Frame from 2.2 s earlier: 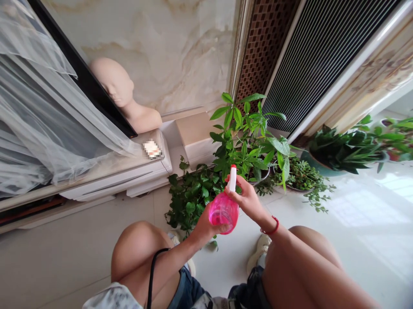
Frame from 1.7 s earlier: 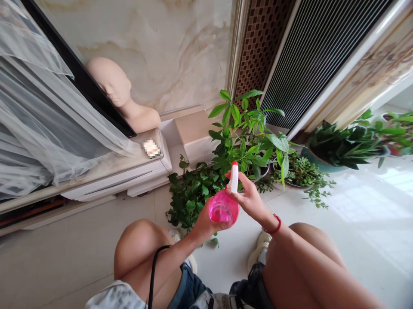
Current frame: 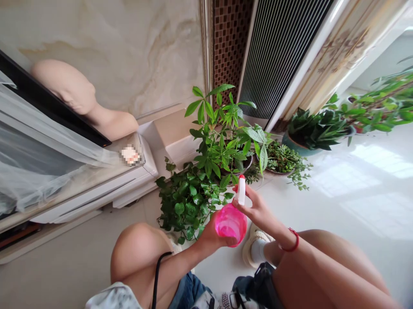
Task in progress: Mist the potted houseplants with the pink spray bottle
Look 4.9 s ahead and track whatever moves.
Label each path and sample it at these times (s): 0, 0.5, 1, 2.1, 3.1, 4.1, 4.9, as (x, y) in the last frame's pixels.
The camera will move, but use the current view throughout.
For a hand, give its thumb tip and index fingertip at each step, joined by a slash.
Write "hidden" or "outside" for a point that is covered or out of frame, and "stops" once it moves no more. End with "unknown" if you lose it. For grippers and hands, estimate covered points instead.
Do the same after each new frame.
pink spray bottle: (232, 219) (230, 226) (230, 235) (242, 224) (275, 204) (224, 212) (212, 213)
right hand: (232, 199)/(233, 194) (230, 208)/(231, 205) (230, 218)/(232, 214) (243, 203)/(244, 200) (267, 174)/(269, 175) (220, 196)/(225, 187) (203, 220)/(211, 208)

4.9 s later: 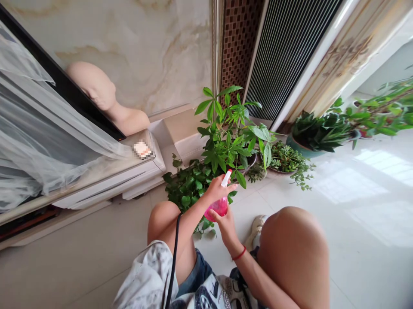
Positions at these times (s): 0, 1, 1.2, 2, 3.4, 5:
pink spray bottle: (219, 203) (214, 205) (214, 206) (211, 205) (210, 208) (219, 204)
left hand: (236, 185)/(231, 184) (228, 183)/(224, 188) (228, 182)/(225, 186) (218, 177)/(216, 184) (219, 182)/(217, 188) (230, 180)/(230, 182)
right hand: (210, 209)/(217, 199) (205, 214)/(216, 201) (205, 214)/(215, 201) (205, 215)/(213, 200) (203, 217)/(215, 205) (211, 213)/(223, 202)

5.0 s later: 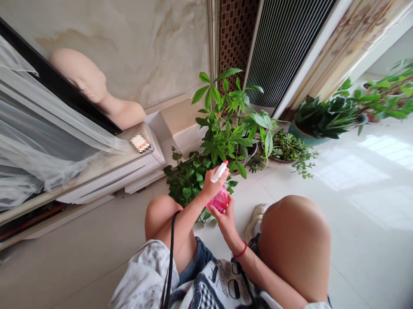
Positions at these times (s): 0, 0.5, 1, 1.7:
pink spray bottle: (219, 195) (217, 190) (215, 188) (211, 186)
left hand: (229, 171)/(230, 173) (228, 164)/(228, 167) (217, 160)/(220, 165) (212, 155)/(214, 164)

